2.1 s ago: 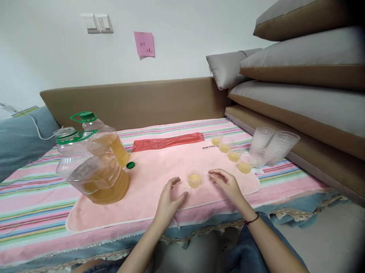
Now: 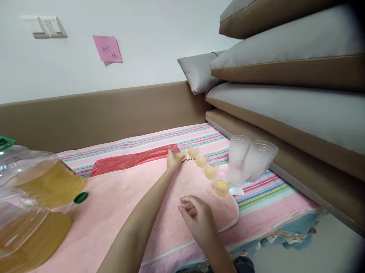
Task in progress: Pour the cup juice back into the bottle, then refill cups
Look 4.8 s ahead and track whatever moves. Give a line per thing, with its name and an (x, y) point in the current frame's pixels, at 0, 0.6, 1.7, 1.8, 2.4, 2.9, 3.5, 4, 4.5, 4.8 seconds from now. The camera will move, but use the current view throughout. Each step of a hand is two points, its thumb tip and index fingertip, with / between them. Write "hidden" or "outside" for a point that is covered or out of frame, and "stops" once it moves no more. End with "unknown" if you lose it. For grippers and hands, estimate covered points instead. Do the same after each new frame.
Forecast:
clear plastic cup: hidden hidden hidden hidden (242, 146) (180, 183) (156, 211) (157, 218) stops
left hand: (180, 151)/(177, 151) (182, 152)/(178, 152) (248, 179)/(241, 157) (247, 180)/(241, 158) (253, 170)/(245, 144) (184, 193)/(181, 161) (150, 238)/(154, 200) (120, 222)/(119, 195) outside outside
right hand: (181, 206)/(179, 202) (180, 206)/(178, 202) (188, 202)/(185, 195) (188, 201)/(186, 193) (188, 203)/(186, 195) (190, 205)/(187, 198) (185, 220)/(184, 209) (188, 262)/(189, 230) outside/(195, 234) outside/(142, 242)

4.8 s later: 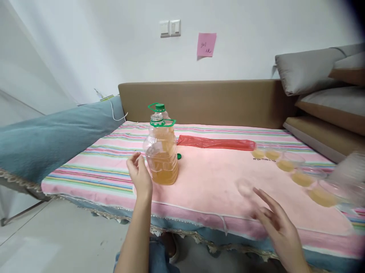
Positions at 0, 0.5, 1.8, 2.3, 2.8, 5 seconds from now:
large open juice bottle with pink label: (162, 153) (162, 153) (266, 214) (361, 269) (353, 269) (361, 272)
left hand: (141, 157)/(139, 154) (141, 161)/(145, 160) (236, 233)/(238, 184) outside/(317, 239) outside/(313, 242) (311, 255)/(328, 260)
right hand: (256, 209)/(257, 192) (165, 169)/(173, 151) (294, 233)/(270, 190) outside/(347, 232) outside/(342, 236) (354, 235)/(321, 223)

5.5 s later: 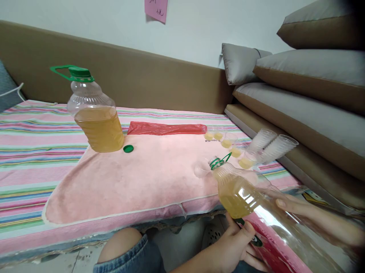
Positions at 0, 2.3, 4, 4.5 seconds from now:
large open juice bottle with pink label: (270, 220) (266, 216) (264, 214) (261, 208)
left hand: (249, 224)/(254, 217) (246, 221)/(251, 214) (243, 217)/(249, 213) (243, 211)/(237, 194)

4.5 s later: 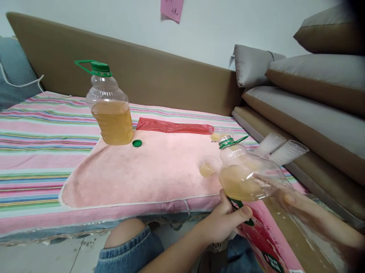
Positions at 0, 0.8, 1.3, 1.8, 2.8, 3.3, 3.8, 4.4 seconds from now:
large open juice bottle with pink label: (268, 209) (191, 169) (126, 147) (113, 147) (108, 145) stops
clear plastic cup: (207, 167) (207, 167) (207, 167) (207, 167) (207, 167) (208, 164) (221, 145) (222, 138)
left hand: (252, 208)/(243, 193) (155, 183)/(161, 154) (67, 167)/(85, 156) (75, 169)/(78, 161) (196, 178)/(192, 166) (214, 168)/(205, 157) (228, 147)/(222, 138) (229, 141)/(223, 135)
right hand: (279, 193)/(257, 175) (200, 198)/(204, 149) (110, 162)/(136, 131) (96, 160)/(126, 128) (228, 165)/(223, 160) (228, 163)/(221, 163) (231, 159)/(225, 160) (236, 157)/(229, 159)

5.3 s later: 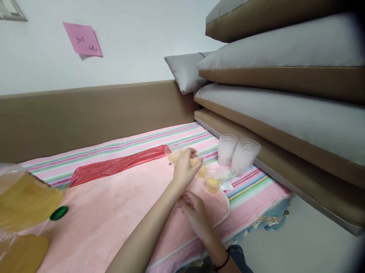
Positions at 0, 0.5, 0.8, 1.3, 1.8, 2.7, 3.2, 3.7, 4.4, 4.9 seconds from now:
large open juice bottle with pink label: (20, 252) (20, 252) (20, 252) (20, 252) (20, 252) (20, 252) (20, 252) outside outside outside
clear plastic cup: hidden hidden (227, 145) (164, 183) (149, 216) (149, 220) stops
left hand: (201, 160)/(198, 155) (245, 179)/(231, 161) (245, 178)/(232, 159) (173, 192)/(158, 179) (149, 228)/(141, 202) unknown
right hand: (177, 199)/(175, 199) (179, 192)/(176, 193) (180, 195)/(178, 195) (177, 201)/(177, 200) (174, 209)/(174, 205) (116, 263)/(118, 253) outside outside unknown

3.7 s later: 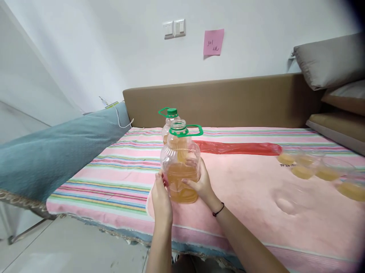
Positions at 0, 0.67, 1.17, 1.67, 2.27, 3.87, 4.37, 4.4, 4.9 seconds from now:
large open juice bottle with pink label: (181, 165) (310, 238) outside outside outside outside outside outside outside
left hand: (157, 174)/(170, 167) (302, 267)/(264, 191) unknown
right hand: (182, 179)/(191, 154) (361, 266)/(305, 192) unknown

